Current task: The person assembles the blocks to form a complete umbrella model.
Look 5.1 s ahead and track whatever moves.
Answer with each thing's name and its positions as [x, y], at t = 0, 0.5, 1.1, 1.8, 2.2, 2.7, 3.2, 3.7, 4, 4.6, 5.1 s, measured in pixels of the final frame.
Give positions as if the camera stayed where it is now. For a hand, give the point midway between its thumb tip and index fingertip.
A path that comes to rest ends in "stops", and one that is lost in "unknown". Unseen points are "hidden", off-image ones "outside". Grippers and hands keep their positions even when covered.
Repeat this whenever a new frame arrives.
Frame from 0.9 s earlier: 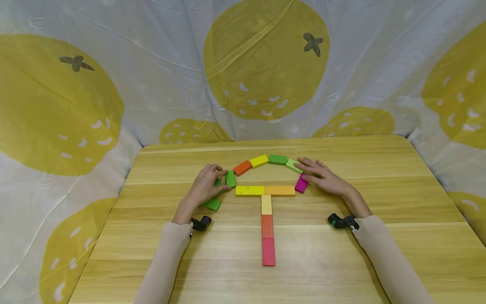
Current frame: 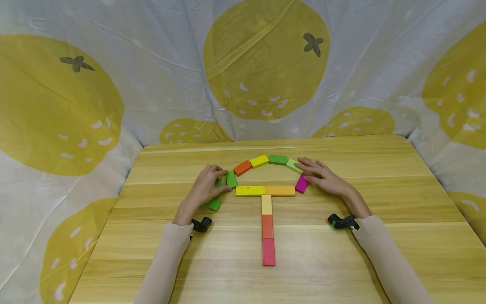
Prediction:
left hand: [224, 181] [224, 181] [225, 182] [233, 170] [237, 170] [237, 168] [249, 164] [251, 161] [251, 160] [242, 164] [240, 163]

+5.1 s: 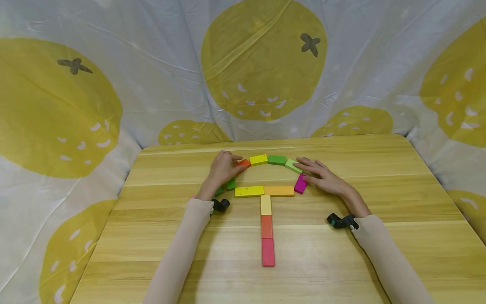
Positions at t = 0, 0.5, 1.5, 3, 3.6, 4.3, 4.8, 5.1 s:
soft green rectangular block: [219, 192] [219, 192] [219, 192] [219, 192] [219, 192] [207, 193] [205, 201] [225, 227]
left hand: [239, 164] [225, 178] [219, 189] [224, 180] [223, 180] [203, 193] [202, 196] [216, 218]

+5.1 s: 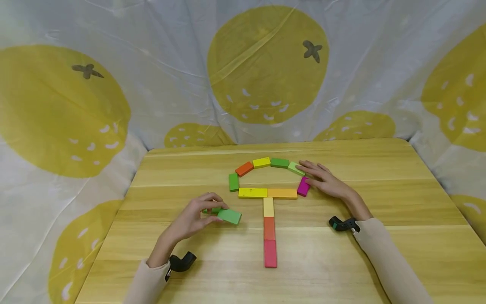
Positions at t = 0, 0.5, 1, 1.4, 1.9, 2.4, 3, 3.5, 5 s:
soft green rectangular block: [229, 216] [248, 254] [251, 262] [254, 263] [257, 269] [263, 276] [267, 276] [264, 273] [259, 273]
left hand: [220, 218] [239, 254] [243, 262] [246, 263] [248, 269] [255, 278] [257, 280] [254, 277] [271, 250]

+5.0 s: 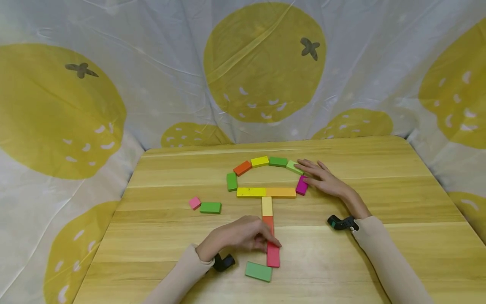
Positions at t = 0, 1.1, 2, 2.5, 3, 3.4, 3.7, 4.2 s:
left hand: [270, 250] [266, 247] [259, 261] [247, 273] [247, 271] [261, 253] stops

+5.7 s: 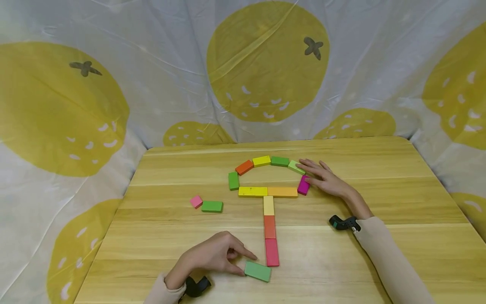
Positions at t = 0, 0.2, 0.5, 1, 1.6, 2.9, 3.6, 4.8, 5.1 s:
green rectangular block: [213, 207] [213, 207] [213, 207] [213, 207] [213, 206] [231, 238] [237, 252] stops
left hand: [245, 271] [244, 270] [244, 269] [241, 243] [208, 208] [224, 239] [231, 252] [191, 205] [193, 205]

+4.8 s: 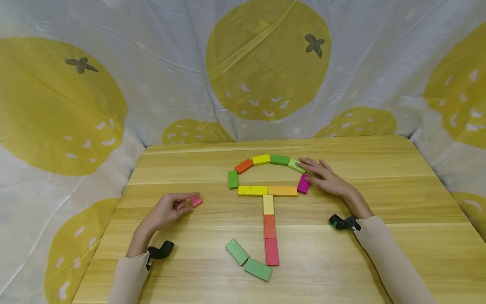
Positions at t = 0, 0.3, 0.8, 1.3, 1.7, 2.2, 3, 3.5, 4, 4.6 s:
small pink square block: [196, 201] [196, 204] [196, 204] [209, 217] [221, 232] [225, 236] stops
left hand: [191, 204] [192, 205] [193, 206] [206, 219] [219, 235] [222, 241] stops

